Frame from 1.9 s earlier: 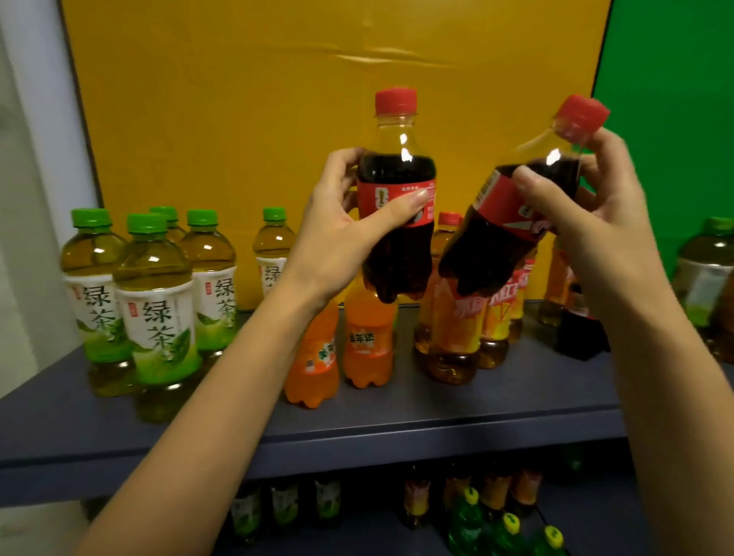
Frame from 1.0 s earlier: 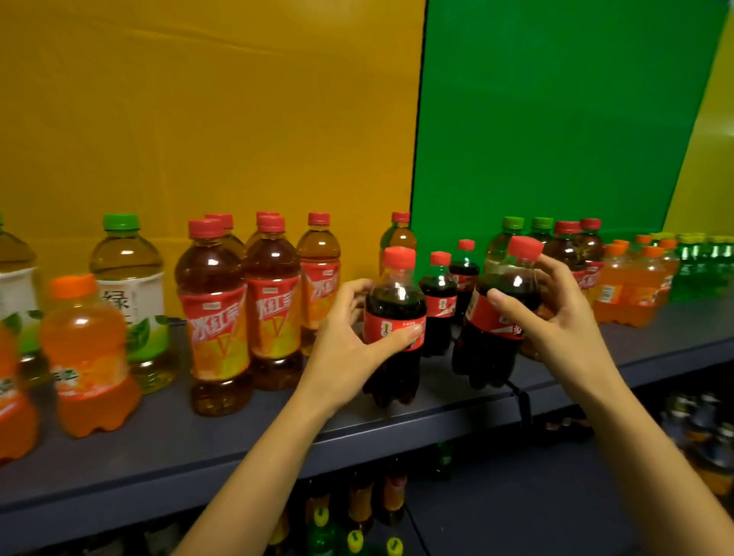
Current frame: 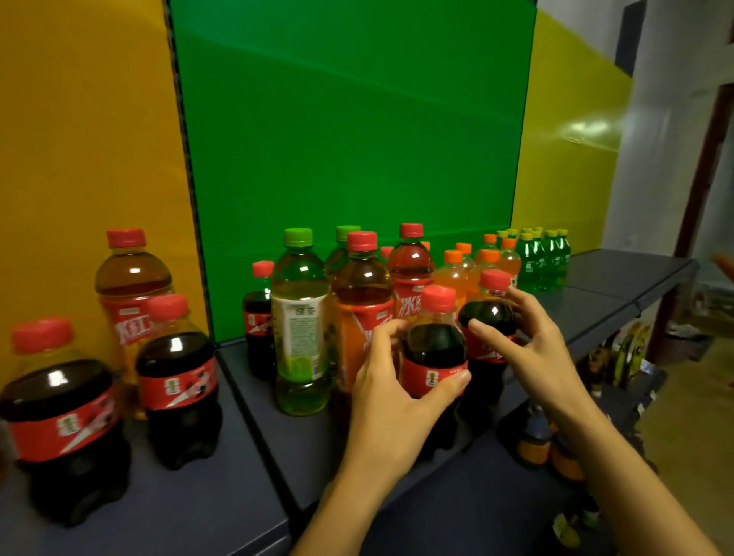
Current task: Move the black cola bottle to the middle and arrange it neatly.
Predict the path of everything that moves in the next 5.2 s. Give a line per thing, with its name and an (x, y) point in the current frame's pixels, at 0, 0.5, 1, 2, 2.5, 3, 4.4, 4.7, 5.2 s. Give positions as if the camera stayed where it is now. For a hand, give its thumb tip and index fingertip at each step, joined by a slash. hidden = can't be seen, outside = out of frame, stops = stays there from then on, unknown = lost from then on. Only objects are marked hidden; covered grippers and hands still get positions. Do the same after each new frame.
small cola bottle with red cap: (434, 369) (429, 346) (413, 331) stops
small cola bottle with red cap: (486, 340) (458, 317) (456, 309) stops
small cola bottle with red cap: (63, 422) (63, 422) (63, 422) (63, 422) (63, 422) (63, 422) (63, 422) (70, 416) (97, 421)
small cola bottle with red cap: (179, 382) (179, 382) (179, 382) (179, 382) (179, 382) (179, 382) (179, 382) (182, 378) (200, 388)
iced black tea bottle with red label: (362, 327) (362, 327) (362, 327) (361, 301) (232, 215) outside outside stops
iced black tea bottle with red label: (411, 287) (411, 287) (411, 287) (419, 251) (444, 129) (127, 322) outside stops
left hand: (470, 377)/(425, 321) (475, 342)/(398, 295) (462, 334)/(434, 286) (409, 304)/(340, 272) (307, 241)/(195, 171) outside outside (141, 417)/outside (155, 412)/(93, 376)
right hand: (472, 326)/(488, 282) (450, 311)/(455, 276) (462, 268)/(463, 236) (396, 223)/(413, 199) (445, 12)/(454, 19) (34, 164)/(98, 127) (74, 329)/(104, 264) (119, 399)/(181, 316) (145, 407)/(186, 359)

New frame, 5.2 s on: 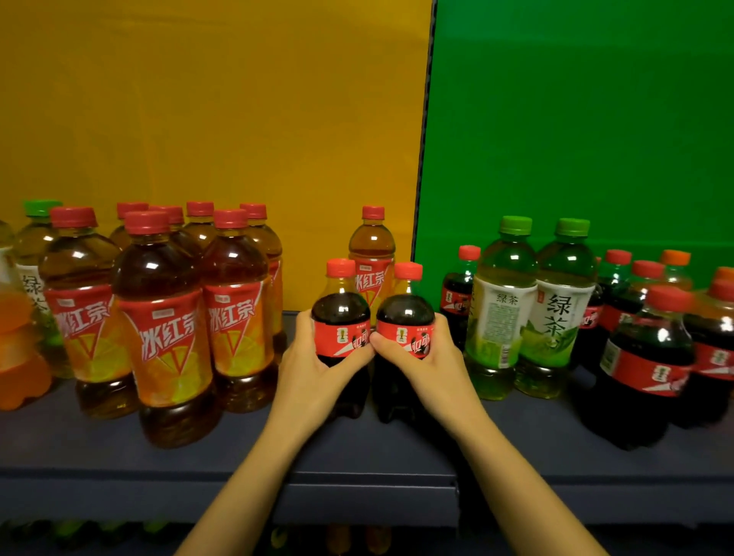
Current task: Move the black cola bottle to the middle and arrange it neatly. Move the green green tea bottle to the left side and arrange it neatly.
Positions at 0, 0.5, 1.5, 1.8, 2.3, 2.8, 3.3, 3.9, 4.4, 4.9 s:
small cola bottle with red cap: (341, 338) (469, 340) (587, 362) (587, 358) (580, 353) stops
small cola bottle with red cap: (405, 339) (593, 349) (691, 368) (690, 364) (680, 368) (680, 368) (680, 368) hidden hidden hidden
green tea bottle with green cap: (501, 310) (501, 310) (501, 310) (501, 310) (506, 307) (496, 308) (419, 236) outside outside outside
green tea bottle with green cap: (556, 310) (556, 310) (556, 310) (556, 310) (556, 303) (547, 303) (549, 201) (264, 247) outside outside
left hand: (377, 345)/(346, 307) (528, 369)/(484, 302) (683, 373)/(582, 324) (679, 372)/(591, 321) (541, 300)/(474, 257) (549, 315)/(485, 280) (485, 250)/(407, 199) outside outside outside
right hand: (372, 338)/(399, 313) (548, 357)/(581, 299) (703, 369)/(706, 332) (689, 360)/(726, 310) (570, 259)/(562, 234) (552, 294)/(539, 263) (572, 179)/(535, 126) (232, 154)/(259, 149) outside outside

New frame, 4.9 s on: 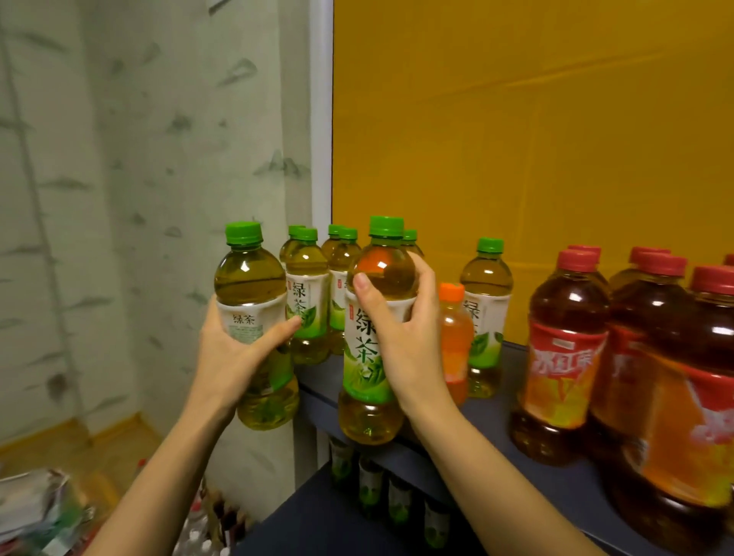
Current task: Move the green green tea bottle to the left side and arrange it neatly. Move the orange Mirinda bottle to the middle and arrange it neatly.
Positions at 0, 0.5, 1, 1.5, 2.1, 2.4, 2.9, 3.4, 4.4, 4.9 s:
green tea bottle with green cap: (255, 327) (249, 298) (270, 291) (266, 289) (266, 289) (266, 289) hidden hidden hidden hidden
green tea bottle with green cap: (377, 331) (328, 310) (345, 305) (345, 304) (345, 304) (345, 304) (345, 304) hidden hidden hidden
orange Mirinda bottle: (389, 336) (389, 336) (389, 336) (389, 336) (401, 340) (402, 351) (478, 354) outside hidden hidden
orange Mirinda bottle: (453, 344) (453, 344) (453, 344) (453, 344) (447, 347) (443, 358) (551, 378) hidden hidden hidden
left hand: (298, 324)/(262, 282) (275, 294)/(256, 265) (282, 282)/(271, 276) (272, 304)/(258, 279) (417, 363)/(384, 311) (417, 364)/(400, 331) (515, 379)/(496, 331) outside unknown
right hand: (356, 279)/(392, 248) (302, 274)/(349, 249) (318, 269)/(364, 254) (316, 291)/(344, 253) (407, 345)/(465, 324) (412, 344)/(445, 336) (497, 370)/(550, 334) unknown

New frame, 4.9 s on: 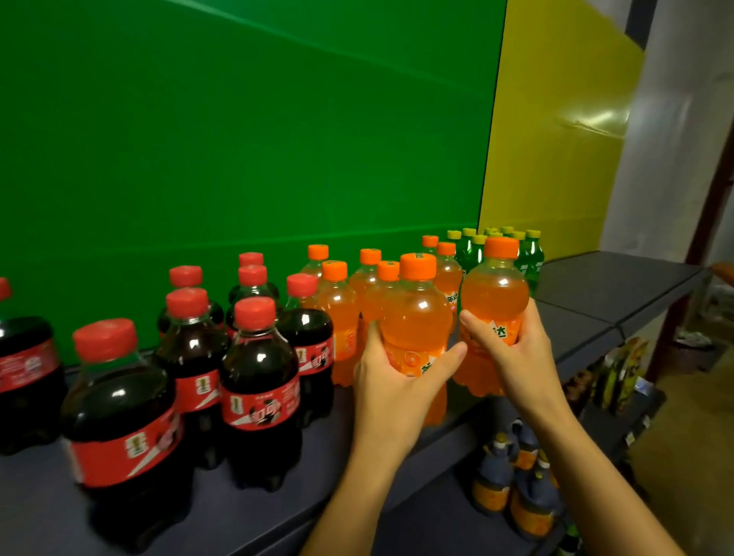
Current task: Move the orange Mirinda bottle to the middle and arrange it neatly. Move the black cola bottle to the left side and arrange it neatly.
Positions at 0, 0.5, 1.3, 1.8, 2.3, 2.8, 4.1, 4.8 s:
small cola bottle with red cap: (126, 438) (126, 438) (126, 438) (126, 438) (126, 438) (126, 438) (73, 385) (112, 346)
small cola bottle with red cap: (17, 367) (17, 367) (17, 367) (17, 367) (17, 367) (17, 367) outside outside
orange Mirinda bottle: (416, 340) (454, 321) (433, 312) (413, 319) stops
orange Mirinda bottle: (492, 318) (491, 301) (474, 300) (501, 297) hidden hidden hidden hidden
left hand: (473, 351)/(425, 306) (504, 318)/(454, 299) (467, 313)/(423, 290) (478, 323)/(454, 297) (119, 435)/(111, 429) outside (13, 383)/outside (38, 397)/outside
right hand: (458, 317)/(483, 291) (472, 308)/(476, 283) (456, 307)/(458, 280) (491, 295)/(481, 258) (333, 350)/(323, 323) (26, 459)/(94, 317) outside/(66, 357) (58, 399)/(133, 332)

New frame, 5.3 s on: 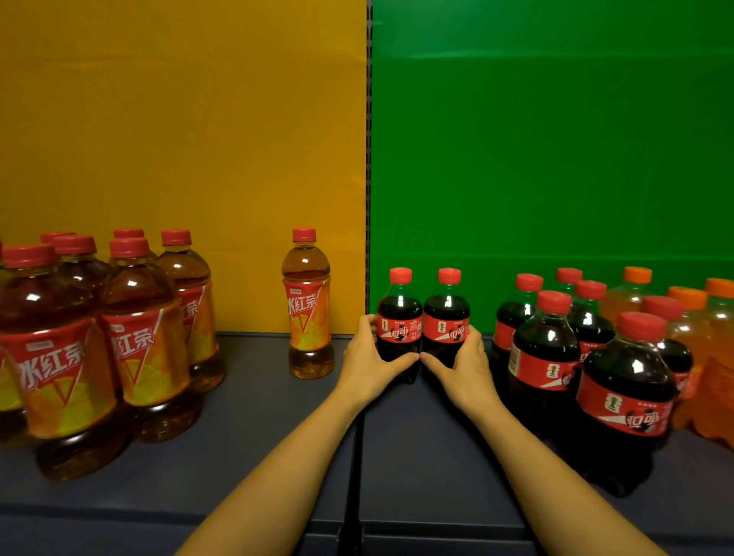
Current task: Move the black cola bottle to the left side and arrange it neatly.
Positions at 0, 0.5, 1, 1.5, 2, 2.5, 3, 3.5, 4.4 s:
small cola bottle with red cap: (542, 363) (542, 363) (547, 363) (517, 367) (411, 354) (407, 349) (429, 353) stops
small cola bottle with red cap: (625, 401) (625, 401) (625, 401) (599, 394) (468, 354) (464, 351) (475, 350) stops
small cola bottle with red cap: (399, 326) (400, 324) (402, 309) stops
small cola bottle with red cap: (588, 338) (588, 338) (588, 338) (588, 338) (588, 338) (588, 338) (588, 338) (575, 347) (550, 327)
left hand: (419, 353)/(389, 316) (417, 327)/(379, 293) (574, 419)/(524, 332) (548, 412)/(508, 347) (435, 397)/(409, 334) (428, 392)/(395, 323) (561, 299)/(542, 243) (535, 330)/(533, 294) (521, 320)/(512, 278)
right hand: (420, 356)/(456, 321) (423, 353)/(461, 318) (609, 405)/(680, 353) (558, 426)/(610, 348) (439, 376)/(474, 322) (432, 375)/(479, 313) (579, 247)/(576, 226) (573, 339)/(551, 306) (548, 291)/(530, 257)

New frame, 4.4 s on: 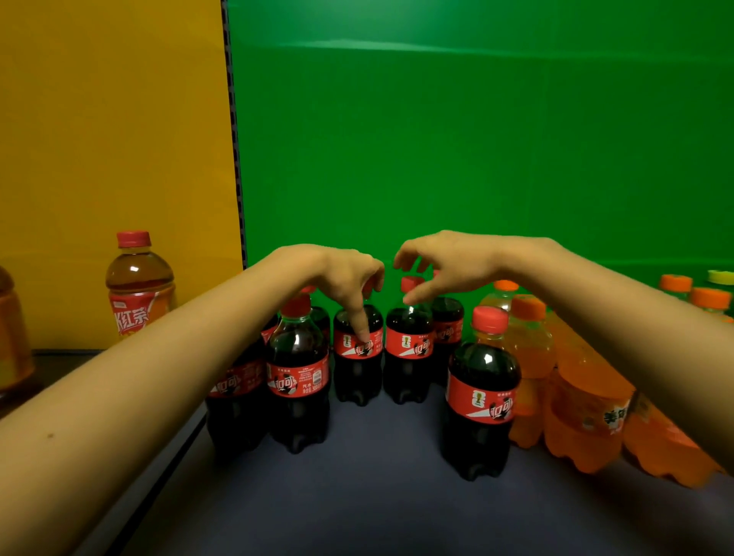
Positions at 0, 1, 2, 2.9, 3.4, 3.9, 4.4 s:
small cola bottle with red cap: (236, 384) (236, 384) (236, 384) (236, 384) (227, 376) (233, 370) (232, 368)
small cola bottle with red cap: (482, 393) (488, 393) (457, 399) (426, 367) (426, 366) (417, 365) (420, 364)
small cola bottle with red cap: (358, 342) (358, 326) stops
small cola bottle with red cap: (408, 340) (421, 341) (374, 369) (370, 374) (365, 371) stops
small cola bottle with red cap: (445, 327) (448, 312) (407, 323) stops
left hand: (376, 333)/(381, 286) (465, 309)/(450, 275) (405, 366)/(382, 293) (389, 366)/(368, 267) (268, 401)/(198, 314) (282, 398)/(255, 332) (363, 367)/(353, 326)
right hand: (401, 301)/(394, 263) (443, 399)/(498, 298) (429, 409)/(468, 330) (396, 386)/(445, 333) (370, 406)/(440, 322) (363, 400)/(428, 324) (489, 309)/(481, 273)

